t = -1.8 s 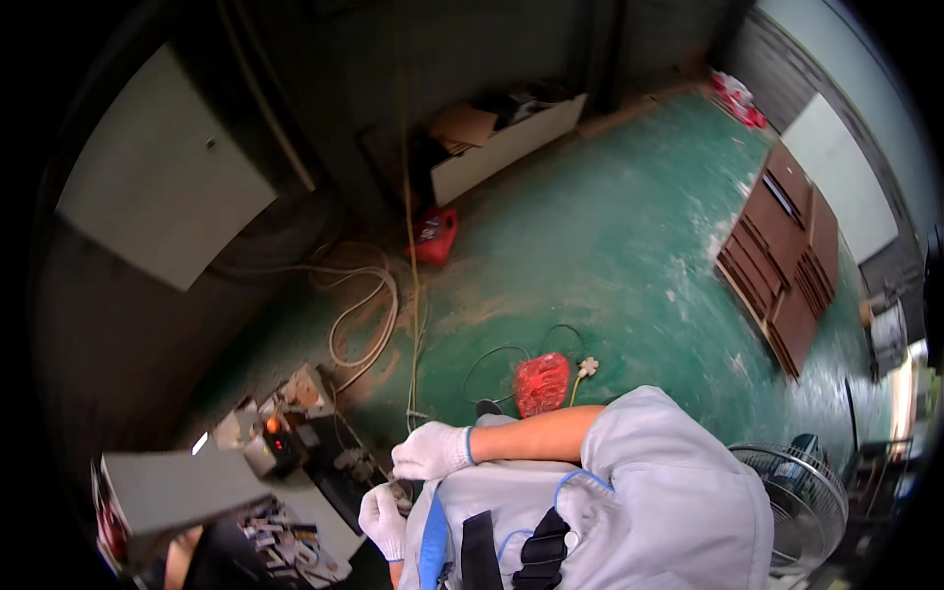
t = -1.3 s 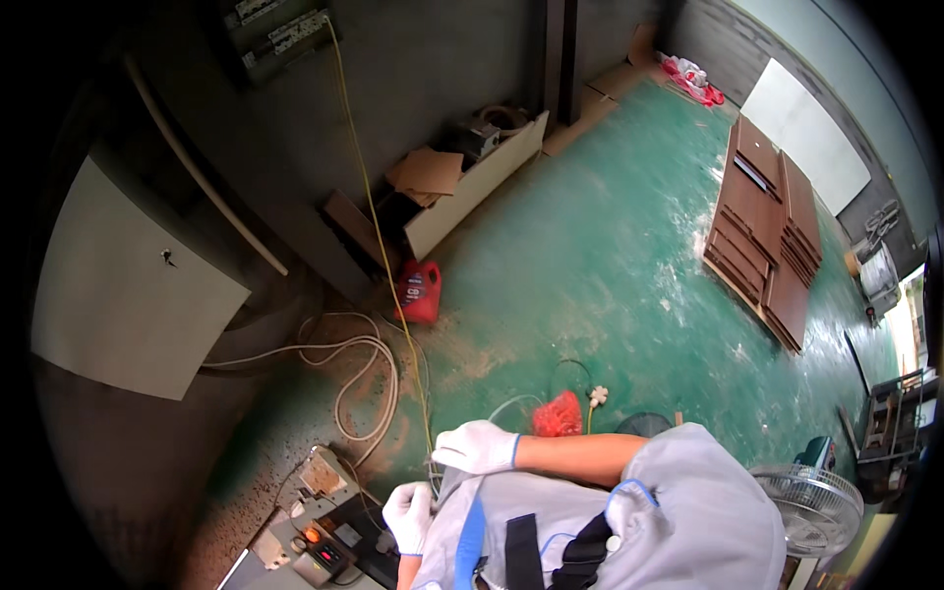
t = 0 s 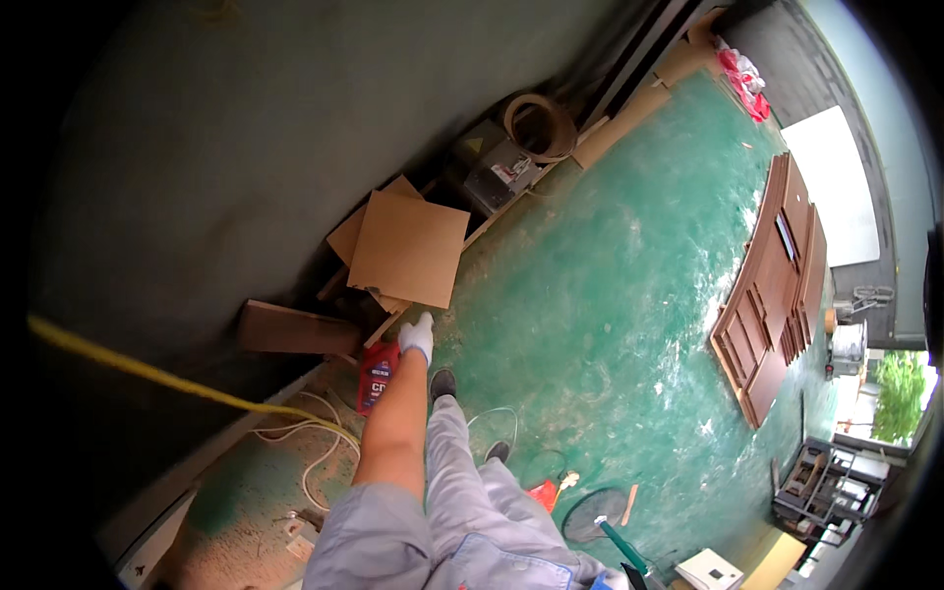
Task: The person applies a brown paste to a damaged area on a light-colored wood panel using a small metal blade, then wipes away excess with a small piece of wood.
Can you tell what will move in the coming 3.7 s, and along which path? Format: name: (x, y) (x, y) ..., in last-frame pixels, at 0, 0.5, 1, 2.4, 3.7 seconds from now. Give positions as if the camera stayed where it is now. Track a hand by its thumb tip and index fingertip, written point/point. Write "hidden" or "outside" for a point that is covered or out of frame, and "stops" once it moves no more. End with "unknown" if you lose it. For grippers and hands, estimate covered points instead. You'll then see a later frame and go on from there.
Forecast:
light-colored square wood panel: (409, 248) (456, 315) (484, 581) outside outside
small metal blade: hidden (597, 526) hidden outside outside
left hand: (430, 314)/(418, 328) (478, 339)/(470, 334) outside/(482, 585) outside outside
right hand: (592, 568)/(592, 569) (599, 535)/(600, 535) outside outside outside

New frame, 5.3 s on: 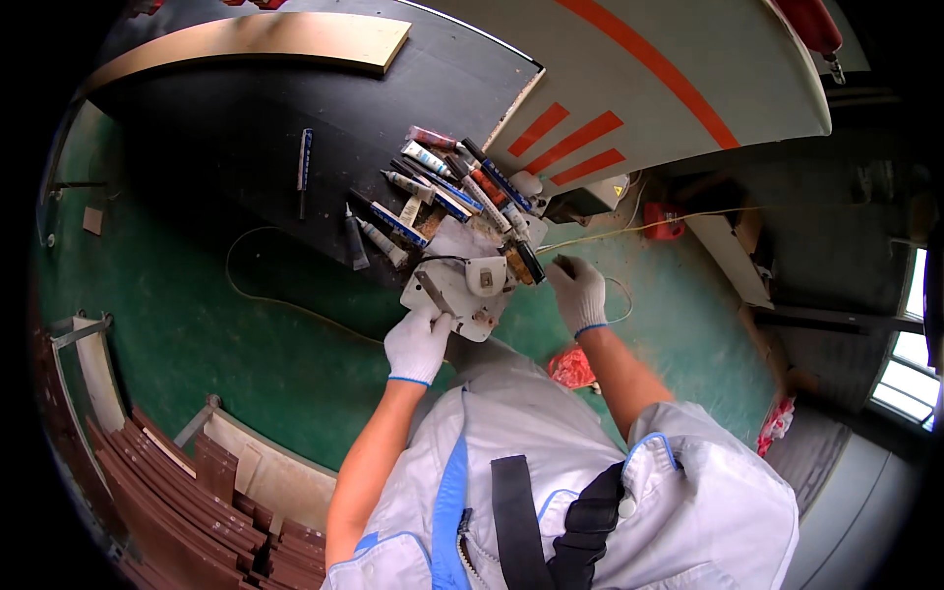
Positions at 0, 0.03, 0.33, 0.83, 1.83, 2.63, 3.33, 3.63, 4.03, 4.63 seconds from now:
orange-brown paste tube: (487, 184) (487, 184) (487, 184) (487, 184) (383, 274) outside outside outside outside outside
left hand: (444, 317)/(436, 321) (444, 316)/(436, 320) (441, 322)/(433, 321) (416, 356)/(410, 353) (358, 436)/(351, 414) outside outside outside outside outside
right hand: (552, 263)/(555, 260) (552, 268)/(556, 266) (522, 275)/(540, 259) (504, 211)/(513, 206) (422, 303)/(432, 290) outside outside outside outside outside

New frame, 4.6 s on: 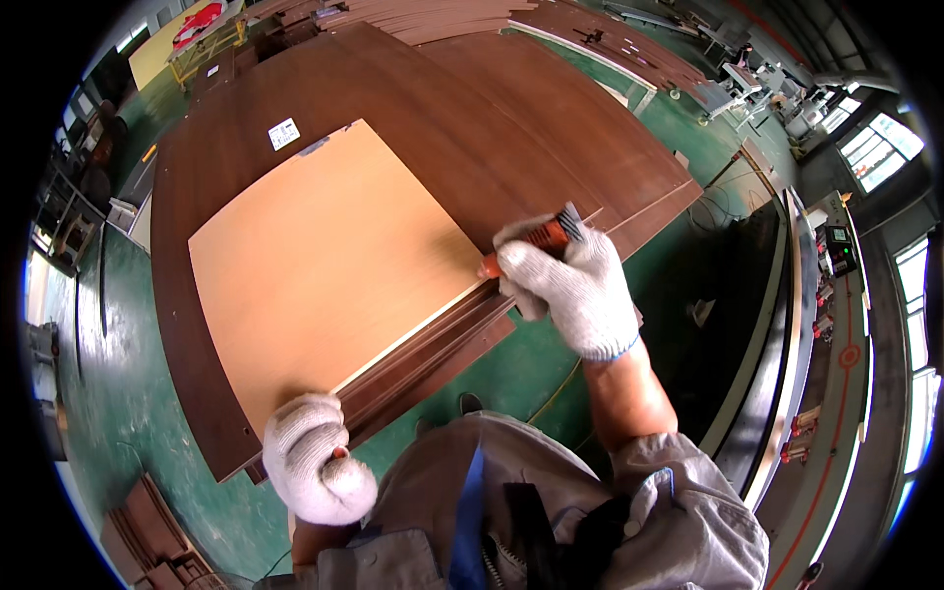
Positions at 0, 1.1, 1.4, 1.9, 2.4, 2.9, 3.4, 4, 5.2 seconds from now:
orange-brown paste tube: (534, 242) (511, 219) (509, 221) (520, 218) (506, 221) (505, 240) (469, 321) (521, 271) (491, 240)
left hand: (348, 472)/(333, 425) (341, 457)/(337, 432) (342, 454)/(339, 433) (339, 463)/(342, 435) (394, 426)/(406, 427) (448, 385)/(474, 401) (443, 346)/(464, 334) (413, 382)/(408, 358) (364, 368)/(353, 361)
right hand: (506, 244)/(500, 246) (481, 232)/(491, 251) (481, 236)/(489, 249) (512, 200)/(497, 225) (492, 213)/(490, 240) (519, 220)/(480, 221) (514, 373)/(537, 274) (506, 289)/(488, 257) (484, 251)/(523, 237)

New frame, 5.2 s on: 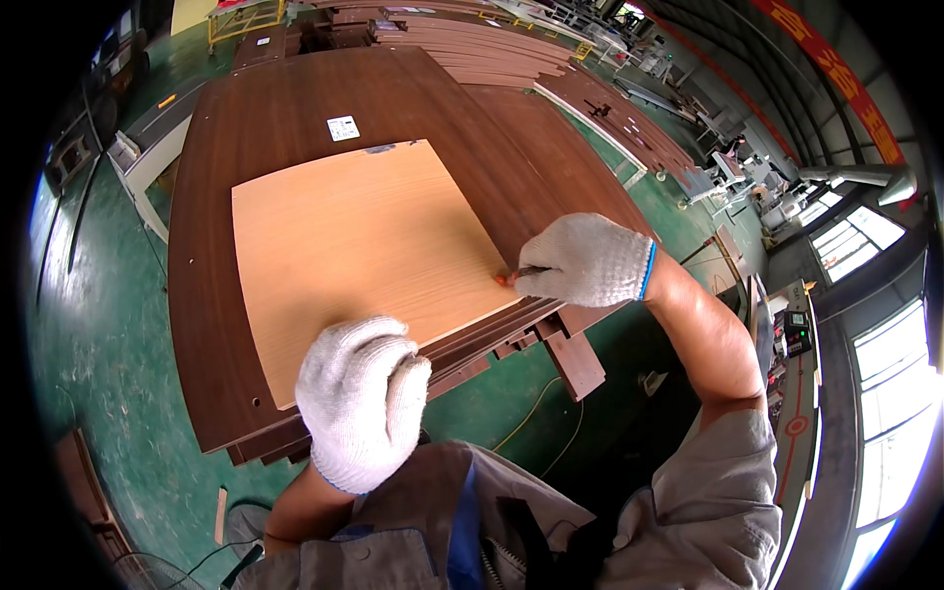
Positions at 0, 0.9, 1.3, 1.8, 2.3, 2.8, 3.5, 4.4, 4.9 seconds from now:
orange-brown paste tube: (515, 276) (533, 273) (555, 279) (562, 303) (549, 305) (486, 382) (479, 380) (458, 442) (509, 517)
orange-stained white tube cap: hidden hidden hidden hidden hidden (466, 435) (473, 428) (492, 476) (502, 499)
left hand: (408, 359)/(403, 349) (414, 360)/(401, 345) (408, 363)/(398, 343) (396, 359)/(391, 341) (392, 358)/(387, 341) (467, 445)/(466, 428) (475, 437)/(468, 422) (442, 444)/(448, 424) (503, 505)/(508, 493)
right hand: (518, 282)/(543, 278) (547, 289)/(547, 275) (561, 304)/(555, 275) (559, 322)/(560, 300) (548, 327)/(549, 297) (488, 412)/(483, 379) (485, 413)/(476, 378) (501, 458)/(503, 436) (522, 533)/(517, 517)

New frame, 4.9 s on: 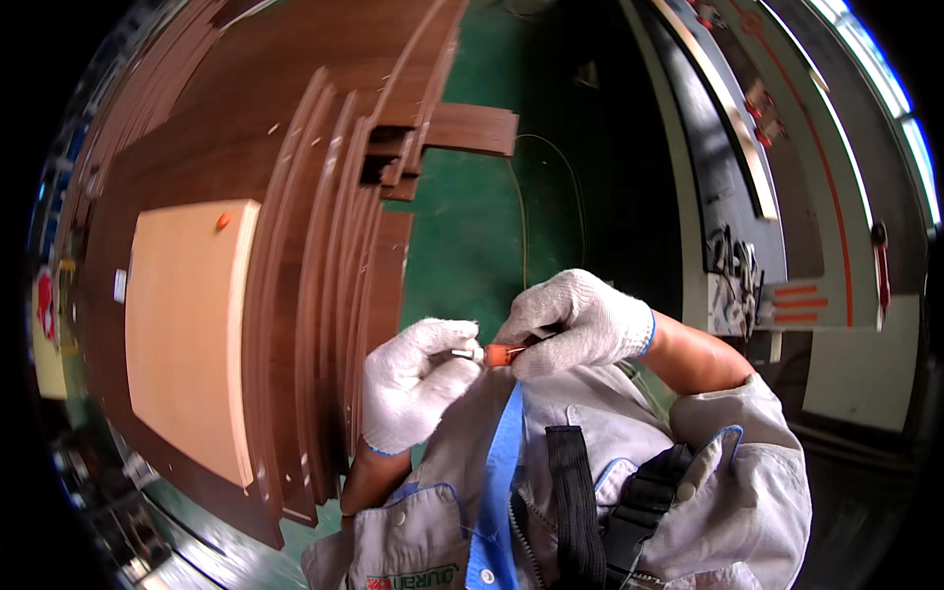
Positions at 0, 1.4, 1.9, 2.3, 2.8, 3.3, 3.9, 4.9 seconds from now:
orange-brown paste tube: (504, 354) (761, 316) (736, 300) (722, 295) (749, 293) (748, 294) hidden hidden
dark blue-black paste tube: hidden hidden hidden hidden hidden (746, 322) (742, 293) (591, 326)
left hand: (473, 359)/(467, 342) (761, 302)/(771, 301) (740, 285)/(738, 284) (712, 271)/(707, 260) (687, 283)/(681, 277) (675, 265)/(670, 266) (708, 274)/(700, 276) (449, 342)/(471, 339)
right hand: (520, 368)/(505, 352) (763, 310)/(751, 321) (737, 303)/(734, 299) (732, 294)/(723, 299) (761, 294)/(758, 298) (767, 324)/(762, 327) (753, 307)/(749, 312) (463, 327)/(442, 327)

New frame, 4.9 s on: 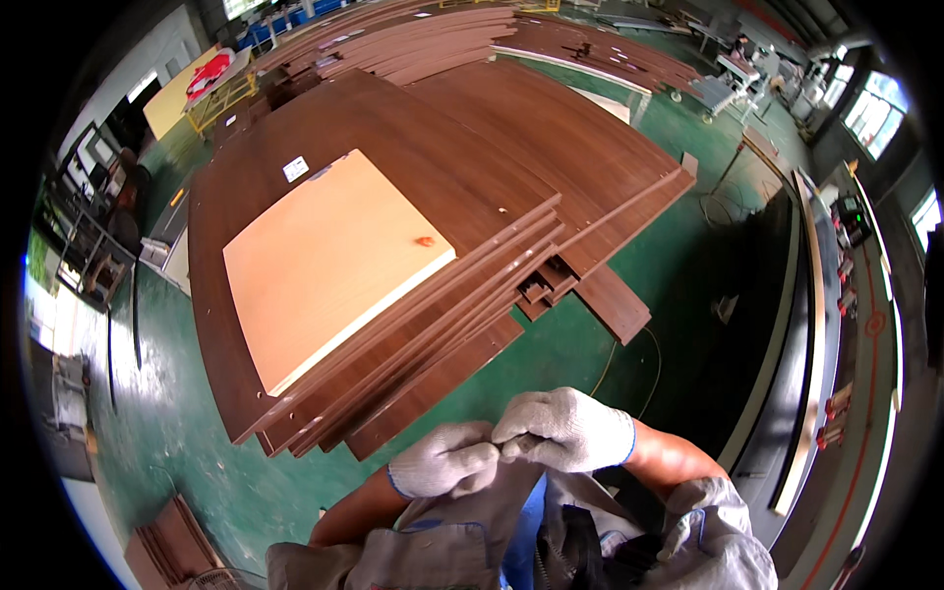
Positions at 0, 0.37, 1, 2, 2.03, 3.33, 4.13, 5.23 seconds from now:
light-colored square wood panel: (333, 265) (333, 265) (333, 265) (333, 265) (333, 265) (333, 265) (333, 265) (333, 290)
small metal blade: hidden (519, 409) hidden (494, 367) (494, 367) (492, 359) (503, 338) (537, 297)
dark blue-black paste tube: (589, 510) (465, 428) (448, 360) (462, 371) (463, 372) (465, 364) (466, 359) (453, 183)
left hand: (498, 446)/(508, 455) (452, 397)/(494, 424) (446, 360)/(463, 359) (464, 376)/(472, 370) (463, 376)/(470, 369) (463, 365)/(466, 363) (467, 364)/(466, 357) (350, 199)/(330, 178)
right hand: (516, 446)/(505, 436) (506, 404)/(485, 399) (531, 196)/(532, 171) (522, 377)/(502, 350) (522, 378)/(503, 350) (517, 372)/(503, 343) (529, 351)/(519, 322) (548, 322)/(537, 293)

